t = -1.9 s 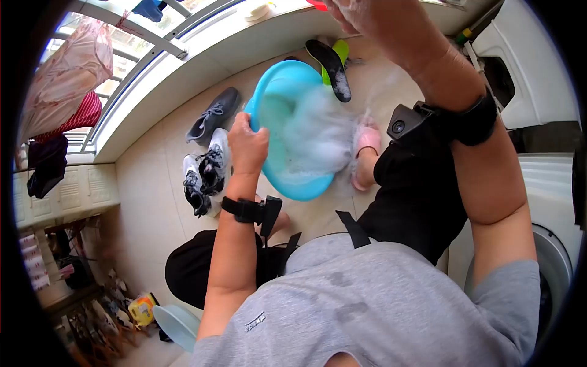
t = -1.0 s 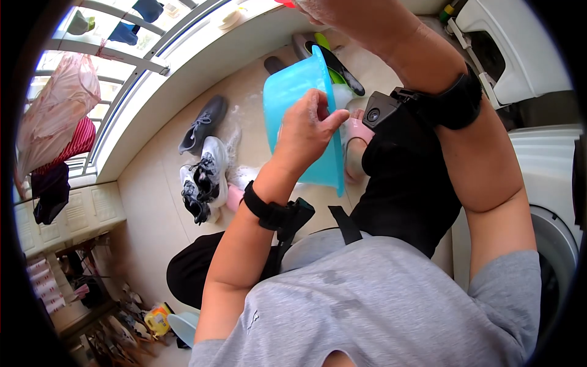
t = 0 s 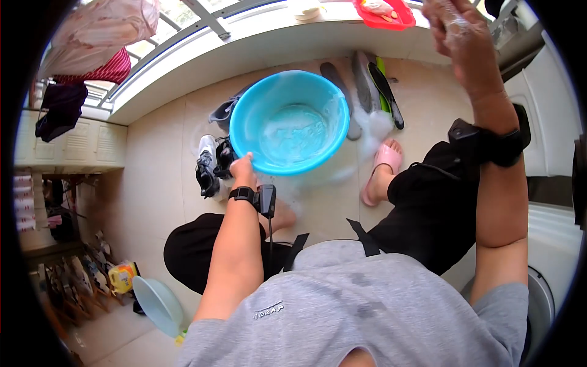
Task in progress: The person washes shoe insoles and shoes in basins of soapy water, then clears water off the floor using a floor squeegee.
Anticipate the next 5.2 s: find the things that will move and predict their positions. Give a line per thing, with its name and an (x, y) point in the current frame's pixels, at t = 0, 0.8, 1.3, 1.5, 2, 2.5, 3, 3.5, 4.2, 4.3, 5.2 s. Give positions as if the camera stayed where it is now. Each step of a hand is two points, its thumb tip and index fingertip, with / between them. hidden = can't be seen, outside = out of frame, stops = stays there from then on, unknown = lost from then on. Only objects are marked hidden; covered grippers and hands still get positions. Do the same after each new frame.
bright blue plastic basin: (290, 122) (291, 150) stops
large pale blue basin: (159, 306) (159, 306) (159, 306) (159, 306) (159, 306) (151, 302) (150, 298) (157, 278) (175, 247) (175, 247) (184, 254)
scrub brush with light blue handle: hidden outside hidden hidden hidden (174, 136) (175, 157) (185, 155) (280, 108) (286, 102) (340, 15)
left hand: (247, 148)/(247, 152) (89, 262)/(90, 256) (184, 294)/(186, 294) (179, 288)/(181, 289) (162, 299)/(158, 302) (166, 295)/(161, 298) (162, 294)/(161, 292) (176, 274)/(173, 271) (214, 247)/(207, 241) (214, 247)/(208, 241) (217, 288)/(211, 293)
right hand: outside outside (280, 5)/(276, 1) outside/(276, 0) (182, 100)/(190, 86) (168, 147)/(175, 142) (166, 166)/(173, 157) (181, 160)/(186, 161) (279, 108)/(280, 113) (285, 100)/(285, 105) (339, 17)/(339, 14)

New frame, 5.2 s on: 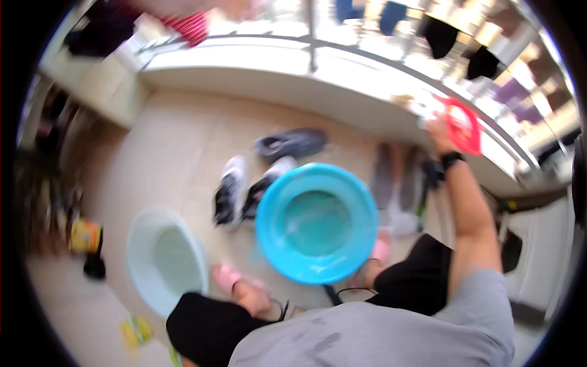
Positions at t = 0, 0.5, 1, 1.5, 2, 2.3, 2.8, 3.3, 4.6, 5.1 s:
bright blue plastic basin: (316, 224) (316, 224) (316, 224) (316, 224) (316, 224) (316, 224) (316, 224) (316, 224) (356, 188) (412, 165)
large pale blue basin: (167, 261) (182, 261) (174, 262) (170, 253) (168, 244) (180, 243) (197, 236) (208, 233) (209, 217) (220, 217)
left hand: (193, 308)/(183, 309) (160, 305)/(159, 308) (147, 293)/(147, 295) (128, 270)/(127, 273) (106, 238)/(102, 242) (106, 224)/(100, 224) (114, 208)/(104, 206) (134, 233)/(129, 234) (140, 230)/(137, 229) (153, 222)/(144, 222)
right hand: (426, 116)/(426, 111) (204, 236)/(207, 231) (198, 248)/(203, 242) (204, 232)/(207, 227) (222, 239)/(226, 233) (246, 250)/(250, 243) (273, 253)/(273, 246) (281, 233)/(286, 226) (398, 215)/(397, 216) (379, 211)/(373, 208)

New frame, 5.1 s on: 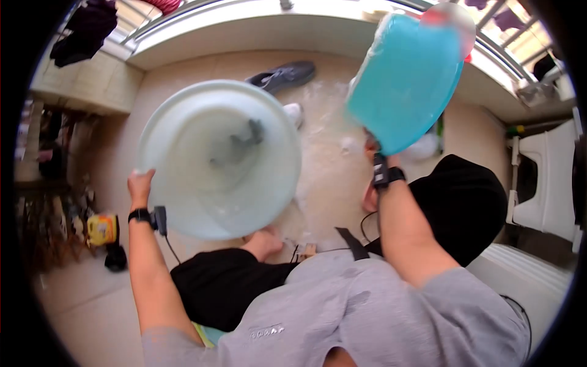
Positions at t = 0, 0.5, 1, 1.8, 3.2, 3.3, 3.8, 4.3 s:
bright blue plastic basin: (405, 83) (349, 103) stops
large pale blue basin: (220, 160) (227, 155) (224, 158) (220, 152) (233, 83) (241, 77) (205, 80) (169, 186)
left hand: (152, 168)/(145, 172) (155, 170)/(144, 176) (179, 208)/(177, 210) (141, 149)/(137, 141) outside outside (137, 57)/(139, 41) (159, 257)/(157, 252)
right hand: (379, 126)/(373, 125) (385, 121)/(394, 121) (278, 141)/(282, 136) (296, 143)/(301, 139) (288, 140)/(288, 136) (287, 138)/(286, 134) (282, 130)/(281, 126) (245, 118)/(242, 120)

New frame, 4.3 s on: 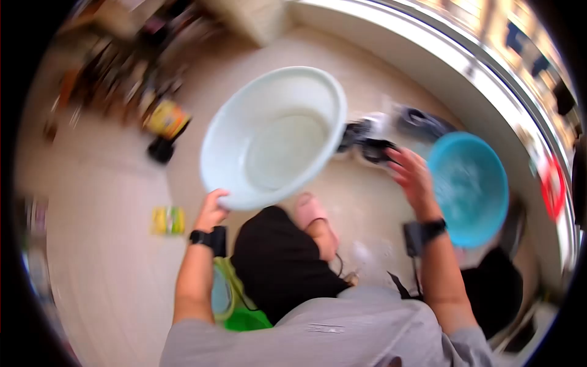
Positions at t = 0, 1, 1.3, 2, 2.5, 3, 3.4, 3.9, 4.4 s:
bright blue plastic basin: (465, 188) (465, 188) (465, 188) (465, 188) (458, 191) (455, 191) (455, 191) (450, 190) (447, 192)
large pale blue basin: (273, 138) (184, 162) stops
black and lime green insoles: (511, 258) (511, 258) (511, 258) (511, 258) (511, 258) (510, 244) (515, 255) (434, 186) (434, 186)
left hand: (229, 193)/(229, 187) (184, 182)/(187, 182) (233, 189)/(238, 189) (450, 56)/(456, 64) (429, 230)/(440, 218) (430, 227)/(441, 219) (429, 224)/(441, 218) (418, 214)/(431, 211) (418, 215)/(430, 212)
right hand: (407, 150)/(399, 147) (387, 174)/(388, 175) (426, 164)/(423, 163) unknown

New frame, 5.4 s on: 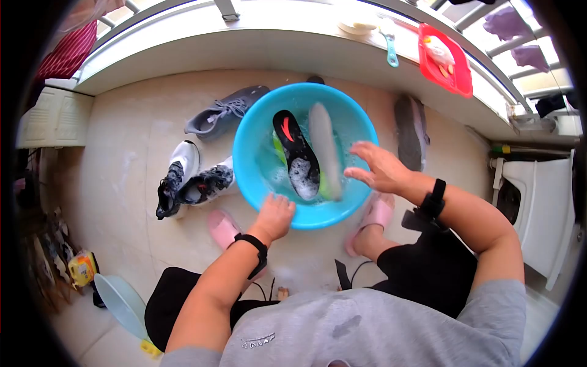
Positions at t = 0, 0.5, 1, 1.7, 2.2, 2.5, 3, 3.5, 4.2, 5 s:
bright blue plastic basin: (305, 155) (304, 166) stops
black and lime green insoles: (296, 156) (296, 156) (296, 156) (296, 156) (296, 156) (296, 156) (296, 156) (296, 156) (327, 185) (332, 179)
gray insole: (325, 150) (297, 165) (297, 165) (297, 165) (297, 165) (297, 165) (297, 165) (311, 141) (306, 168) (302, 158)
gray insole: (315, 80) (313, 89) (315, 91) (358, 110) (352, 134) (302, 183) (336, 175) (292, 176) (308, 140) (307, 191)
left hand: (286, 213)/(290, 204) (296, 223)/(298, 214) (297, 230)/(300, 220) (299, 229)/(298, 222) (298, 230)/(297, 228) (300, 229)/(301, 224) stops
right hand: (354, 167)/(356, 147) (314, 83)/(306, 75) (318, 88)/(308, 85) (356, 106)/(354, 103) (397, 160)/(384, 146) (310, 186)/(305, 151) (304, 177)/(299, 156) (301, 156)/(326, 130) (318, 163)/(321, 137) (310, 157)/(307, 130)

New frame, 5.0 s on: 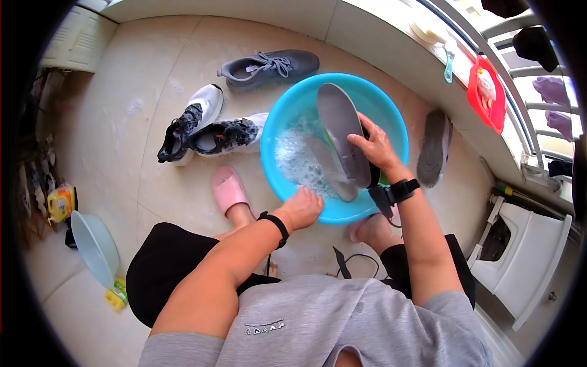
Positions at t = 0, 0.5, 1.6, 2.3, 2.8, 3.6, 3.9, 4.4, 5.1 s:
black and lime green insoles: (364, 165) (329, 132) (315, 145) (304, 138) (416, 205) hidden hidden hidden hidden
gray insole: (344, 135) (317, 137) (326, 134) (318, 130) (418, 165) hidden hidden hidden hidden
gray sneaker: (435, 148) (435, 148) (435, 148) (435, 148) (435, 148) (435, 148) (435, 148) (442, 148) (331, 131)
right hand: (350, 137)/(354, 110) (341, 156)/(349, 141) (341, 162)/(340, 150) (330, 161)/(330, 141) (418, 182)/(416, 173) (547, 187)/(544, 180) (462, 163)/(464, 159) (451, 157)/(456, 144) (340, 160)/(356, 126)

